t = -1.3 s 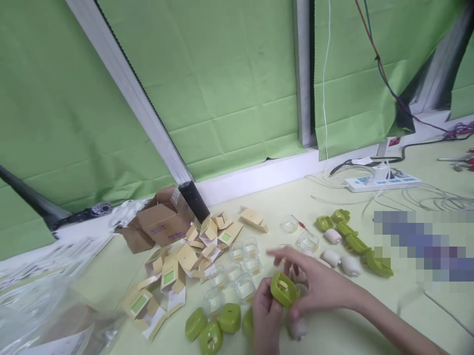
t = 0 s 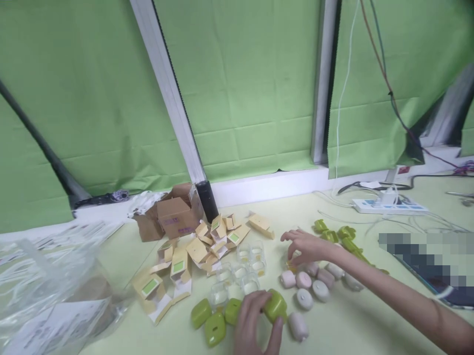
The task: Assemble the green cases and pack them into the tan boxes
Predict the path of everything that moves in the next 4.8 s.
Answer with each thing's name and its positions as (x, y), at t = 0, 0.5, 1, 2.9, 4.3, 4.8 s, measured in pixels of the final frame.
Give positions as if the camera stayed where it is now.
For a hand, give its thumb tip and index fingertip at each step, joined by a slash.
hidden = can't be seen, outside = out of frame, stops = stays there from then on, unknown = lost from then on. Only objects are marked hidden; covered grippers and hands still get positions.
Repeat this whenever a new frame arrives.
green plastic case: (275, 306) (277, 263) (268, 266) (283, 262) (302, 226) (303, 224)
left hand: (276, 317)/(271, 298) (273, 262)/(275, 254) (260, 265)/(265, 258) (283, 277)/(283, 264) (279, 285)/(276, 282) (233, 326)/(241, 308)
right hand: (294, 264)/(291, 262) (287, 259)/(287, 256) (362, 230)/(366, 240) (292, 263)/(283, 269) (300, 238)/(298, 225) (294, 230)/(292, 229)

